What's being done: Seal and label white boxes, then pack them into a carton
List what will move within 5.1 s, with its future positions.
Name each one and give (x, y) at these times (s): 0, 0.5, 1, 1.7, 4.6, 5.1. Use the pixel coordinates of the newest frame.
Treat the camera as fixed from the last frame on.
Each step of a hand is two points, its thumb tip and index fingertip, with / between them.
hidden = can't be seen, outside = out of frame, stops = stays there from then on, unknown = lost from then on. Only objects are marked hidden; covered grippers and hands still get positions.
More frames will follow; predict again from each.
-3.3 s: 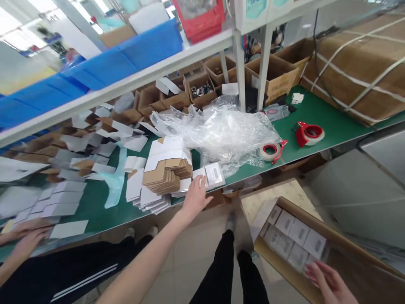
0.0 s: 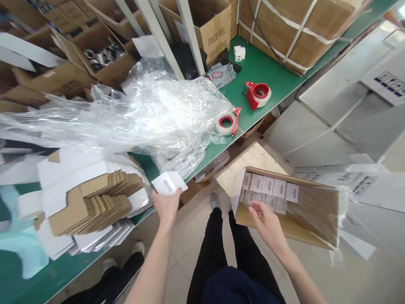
white box with barcode label: (168, 183) (232, 220) (246, 209) (256, 201) hidden hidden
left hand: (179, 190)/(153, 184) (240, 254)/(235, 237) (235, 260)/(239, 248) (219, 271)/(217, 264) outside outside
right hand: (251, 209)/(251, 206) (239, 237)/(244, 216) unknown

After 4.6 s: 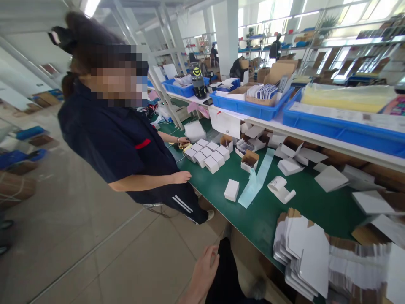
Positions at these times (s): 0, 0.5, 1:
left hand: (218, 254)/(220, 249) (230, 183)/(227, 179) unknown

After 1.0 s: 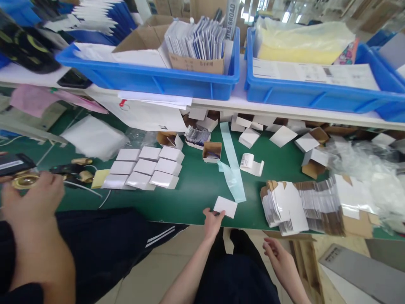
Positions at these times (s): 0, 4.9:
right hand: (265, 245)/(263, 242) (272, 29)/(273, 36)

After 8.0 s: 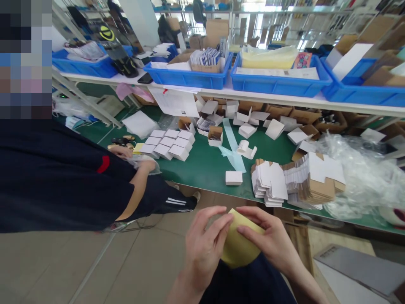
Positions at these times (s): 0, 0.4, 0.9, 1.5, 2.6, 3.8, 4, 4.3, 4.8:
yellow sticker sheet: (240, 240) (254, 207) (249, 207) (242, 197) (229, 165) stops
left hand: (225, 222)/(233, 216) (235, 202)/(236, 200) (232, 192)/(236, 182) (229, 184)/(230, 181) (231, 183)/(234, 177) (234, 186)/(236, 179) (233, 184)/(235, 181) (233, 183)/(234, 180) (232, 183)/(232, 177)
right hand: (240, 228)/(236, 212) (254, 190)/(252, 182) (245, 190)/(242, 183) (243, 173)/(244, 169) (238, 181)/(238, 176) (243, 186)/(243, 187) (241, 184)/(241, 185) (238, 182)/(237, 183) (235, 181)/(235, 182)

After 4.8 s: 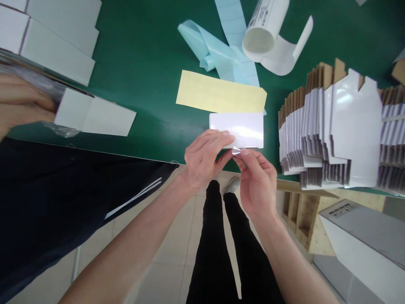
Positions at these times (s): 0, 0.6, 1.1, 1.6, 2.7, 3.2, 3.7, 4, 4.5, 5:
small white box: (236, 131) (236, 130) (236, 130) (236, 129) (241, 128) (269, 123) (305, 112) (305, 112) (279, 108) (263, 128)
small white box: (94, 112) (94, 112) (94, 112) (94, 112) (94, 112) (94, 112) (94, 112) (94, 112) (144, 108) (175, 126)
left hand: (234, 152)/(235, 139) (235, 151)/(238, 145) (232, 153)/(238, 142) (232, 153)/(234, 140) (231, 155)/(246, 148) (253, 155)/(274, 146) (237, 200)/(251, 176) (179, 236)/(184, 216) (113, 107)/(109, 105) (150, 122)/(146, 126)
right hand: (245, 151)/(244, 153) (244, 150)/(242, 154) (250, 158)/(246, 150) (244, 152)/(240, 147) (256, 155)/(248, 152) (286, 162)/(275, 154) (330, 232)/(318, 213) (331, 265)/(315, 243) (295, 101)/(287, 100) (253, 87)/(266, 81)

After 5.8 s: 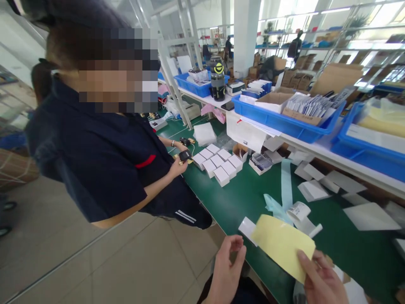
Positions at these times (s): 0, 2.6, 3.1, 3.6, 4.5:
yellow sticker sheet: (283, 245) hidden hidden hidden outside
right hand: (301, 252)/(302, 246) (196, 191)/(208, 181) (197, 190)/(208, 180) (226, 212)/(225, 211) outside

